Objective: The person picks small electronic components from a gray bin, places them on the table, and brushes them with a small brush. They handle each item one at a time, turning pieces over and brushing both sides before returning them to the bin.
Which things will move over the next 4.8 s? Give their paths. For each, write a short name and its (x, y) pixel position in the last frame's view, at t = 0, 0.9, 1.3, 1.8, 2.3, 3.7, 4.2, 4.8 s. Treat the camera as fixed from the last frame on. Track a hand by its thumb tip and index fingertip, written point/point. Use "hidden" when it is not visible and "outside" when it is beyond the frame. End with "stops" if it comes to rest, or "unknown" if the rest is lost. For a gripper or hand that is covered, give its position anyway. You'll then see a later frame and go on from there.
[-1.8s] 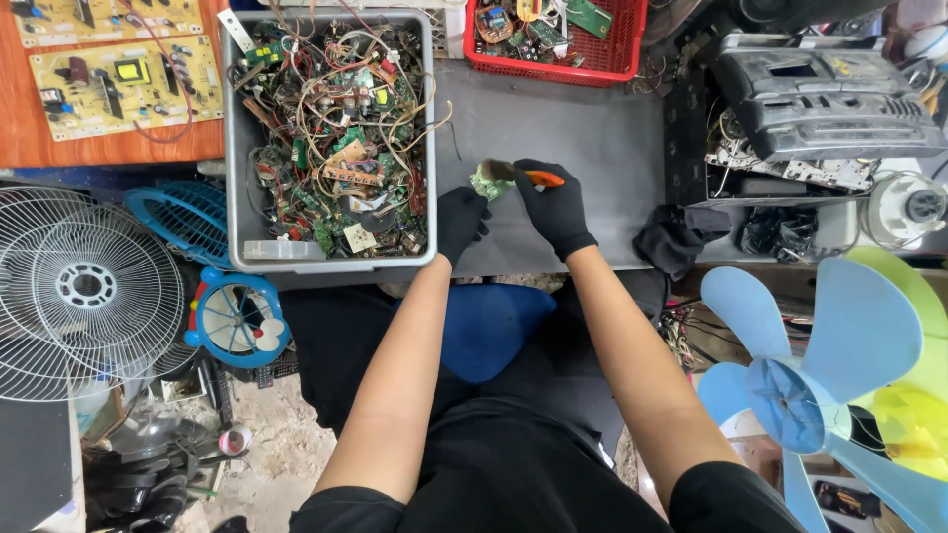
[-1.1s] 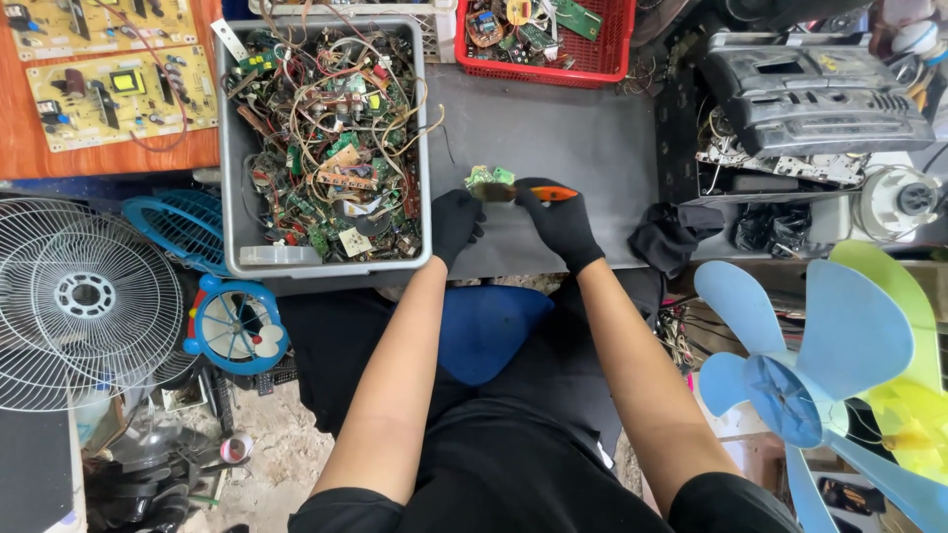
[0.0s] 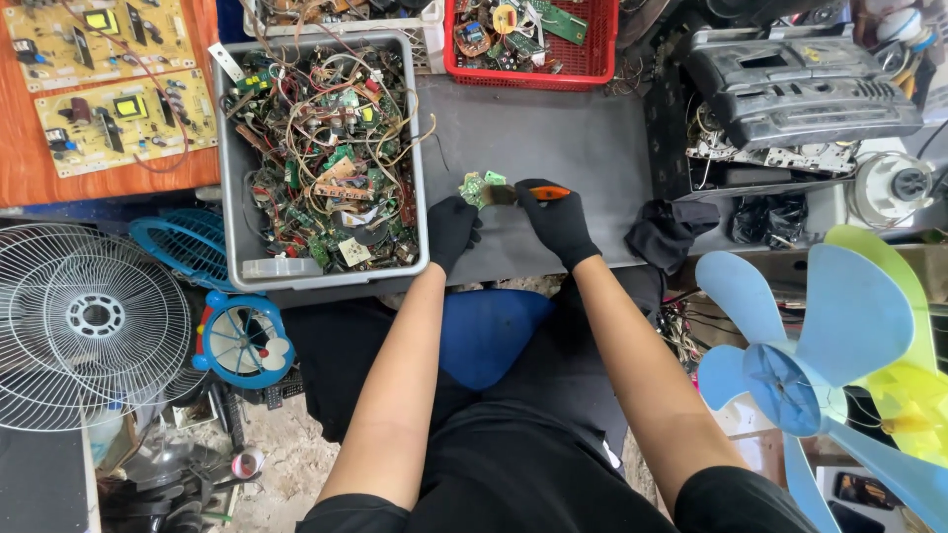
small brush with orange handle: (526, 194) (509, 180) (500, 184) (514, 185) (542, 148) stops
small irregular green circuit board: (481, 188) (476, 188) (473, 184) (476, 185) (484, 194) (463, 226) stops
left hand: (475, 212)/(476, 211) (474, 211)/(475, 212) (472, 211)/(475, 213) (473, 211)/(473, 207) (476, 216)/(478, 219) (461, 246)/(464, 253) (474, 255)/(467, 262) (466, 248)/(467, 261)
right hand: (515, 188)/(518, 185) (496, 178)/(501, 175) (484, 185)/(486, 179) (497, 184)/(502, 178) (569, 189)/(566, 166) (480, 253)/(479, 253) (487, 244)/(487, 256) (488, 246)/(484, 251)

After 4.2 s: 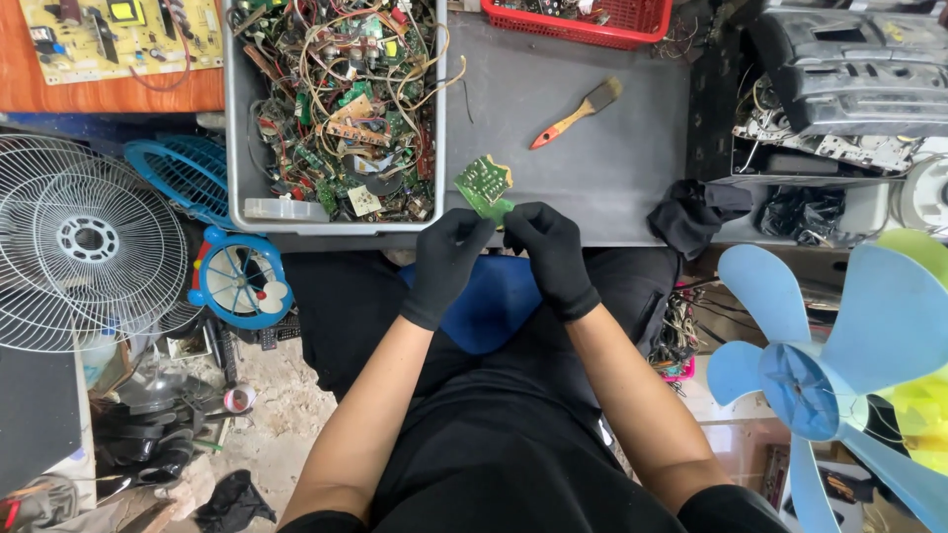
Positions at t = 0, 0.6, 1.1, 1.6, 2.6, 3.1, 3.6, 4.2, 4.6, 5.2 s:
small irregular green circuit board: (484, 187) (480, 187) (484, 190) (474, 182) (536, 109) outside outside hidden hidden hidden
narrow green and tan circuit board with wires: (358, 133) (358, 133) (358, 133) (358, 133) (358, 133) (358, 133) (358, 133) (358, 133) (349, 127) (338, 129)
left hand: (492, 223)/(484, 229) (485, 214)/(484, 228) (489, 219)/(483, 231) (481, 212)/(479, 225) (512, 178)/(497, 153) (504, 195)/(495, 161) (505, 197)/(496, 163) (525, 240)/(527, 231) (319, 170)/(302, 138) (346, 161)/(325, 161)
right hand: (508, 213)/(506, 225) (508, 214)/(502, 219) (507, 204)/(507, 204) (489, 210)/(492, 193) (540, 144)/(537, 146) outside (582, 25)/(578, 14) (515, 120)/(513, 102) (360, 124)/(353, 117) (343, 148)/(370, 159)

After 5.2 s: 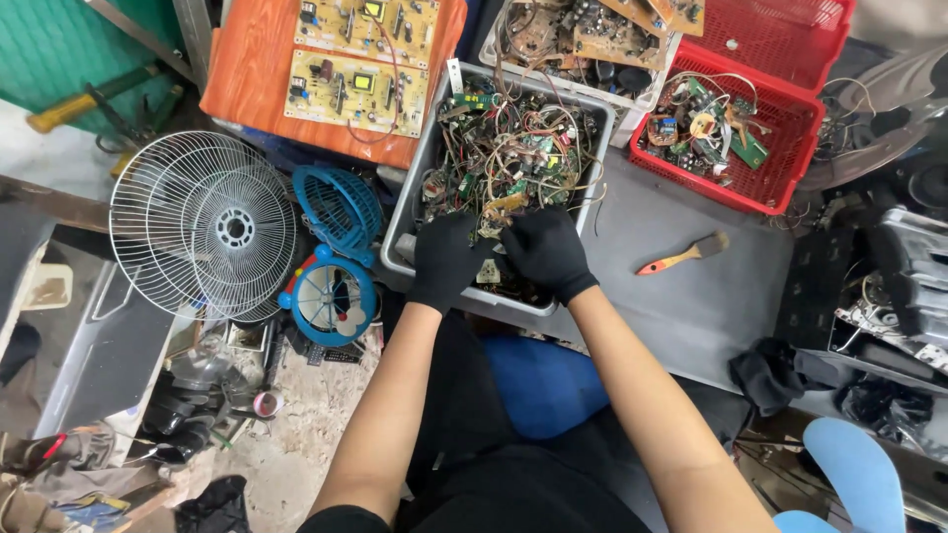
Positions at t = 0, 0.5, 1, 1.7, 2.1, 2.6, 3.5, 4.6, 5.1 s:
narrow green and tan circuit board with wires: (504, 215) (505, 210) hidden hidden hidden (497, 195) (530, 196) (505, 200) (507, 206)
left hand: (497, 239)/(476, 233) (518, 255)/(511, 261) (507, 190)/(517, 170) (515, 180)/(512, 178) (487, 225)/(484, 212) (481, 268)/(479, 247) (475, 195)/(486, 178) (495, 224)/(486, 180) (481, 228)/(491, 192)
right hand: (502, 230)/(520, 244) (520, 207)/(518, 190) (522, 220)/(513, 217) (536, 206)/(530, 193) (542, 215)/(537, 207) (542, 213)/(557, 179) (524, 212)/(540, 190) (502, 218)/(522, 208) (512, 220)/(516, 211)

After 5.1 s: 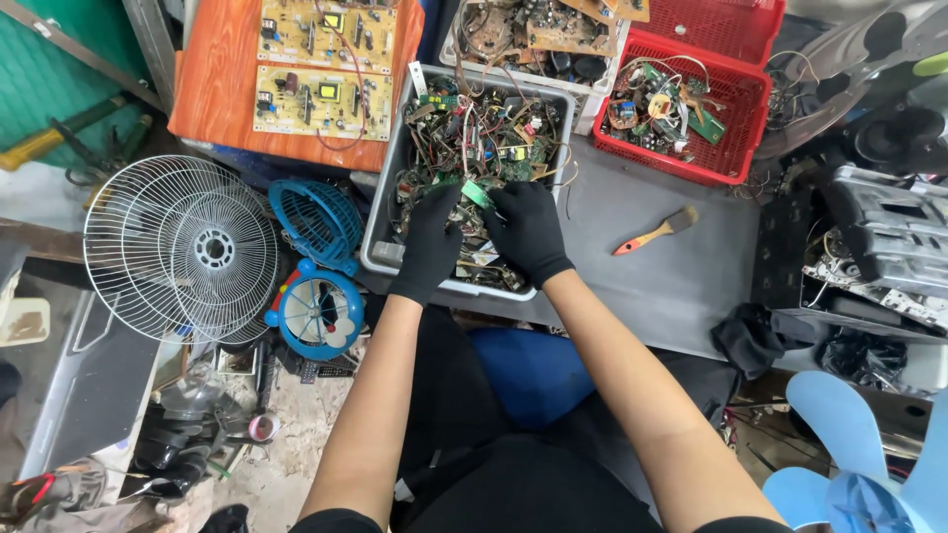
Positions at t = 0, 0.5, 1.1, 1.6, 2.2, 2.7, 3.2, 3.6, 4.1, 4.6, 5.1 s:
narrow green and tan circuit board with wires: (478, 195) (484, 202) (488, 199) (485, 200) (492, 202) (497, 203) (479, 211) stops
left hand: (457, 222)/(462, 185) (438, 231)/(451, 185) (469, 226)/(447, 195) (480, 229)/(468, 231) (462, 225)/(458, 210) (467, 210)/(463, 187) (463, 195)/(451, 192) (461, 186)/(448, 185) (461, 196)/(467, 194) (446, 196)/(449, 185) (456, 190)/(452, 188)
right hand: (485, 209)/(487, 201) (489, 216)/(493, 206) (502, 213)/(504, 207) (496, 214)/(500, 199) (506, 208)/(510, 203) (513, 211)/(508, 207) (488, 226)/(491, 210) stops

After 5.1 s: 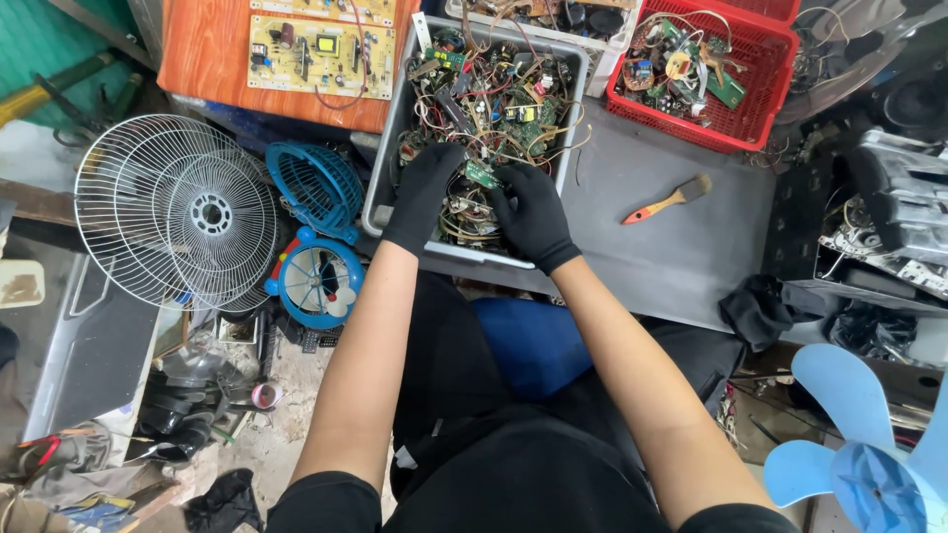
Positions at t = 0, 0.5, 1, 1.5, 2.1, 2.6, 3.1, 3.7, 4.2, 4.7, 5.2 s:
small brush with orange handle: (667, 201) (667, 201) (667, 201) (667, 201) (667, 201) (667, 201) (667, 201) (667, 201) (677, 226) (716, 245) (693, 217)
small circuit board with yellow transformer: (523, 113) (523, 113) (523, 113) (526, 112) (563, 117) (622, 207) (617, 213) (617, 213) (620, 213) stops
left hand: (462, 152)/(457, 150) (432, 148)/(413, 121) (421, 168)/(420, 154) (425, 175)/(424, 166) (426, 173)/(428, 163) (524, 229)/(539, 214) (529, 203)/(532, 185) (651, 228)/(657, 218) (620, 225)/(617, 195) (615, 218)/(610, 202) (611, 214)/(614, 198)
right hand: (491, 188)/(493, 173) (506, 179)/(500, 166) (537, 116)/(534, 111) (539, 108)/(545, 105) (573, 111)/(569, 112) (632, 211)/(631, 212) (665, 226)/(666, 210) (656, 226)/(658, 218) (655, 221)/(672, 216) (711, 214)/(720, 210) (658, 198)/(663, 195)

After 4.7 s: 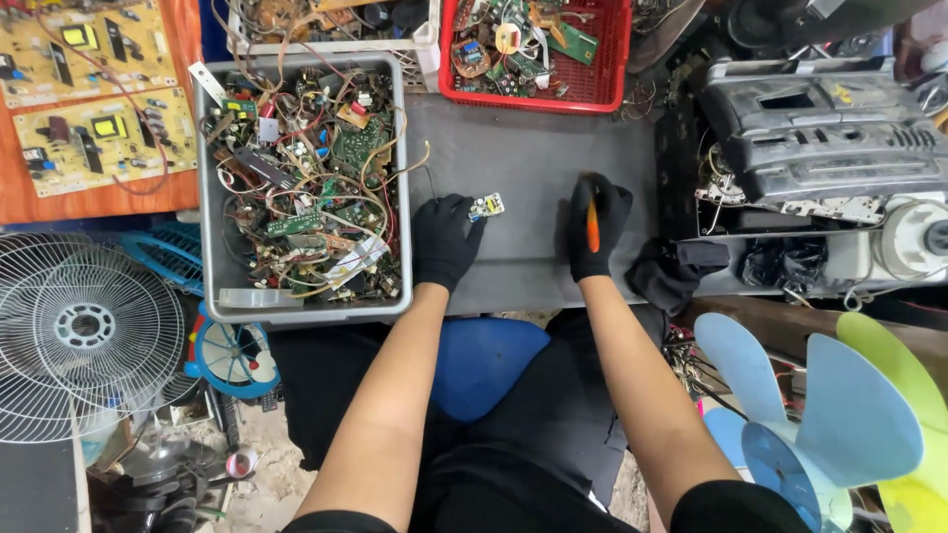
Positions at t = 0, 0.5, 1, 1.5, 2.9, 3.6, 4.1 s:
small brush with orange handle: (592, 219) (552, 200) (551, 189) (551, 188) (532, 220) (530, 223) (525, 217)
right hand: (581, 186)/(591, 178) (514, 188)/(522, 181) (513, 182)/(518, 181) (512, 180)/(514, 176) (511, 193)/(507, 194) (509, 197)/(505, 197) (509, 193)/(509, 190)

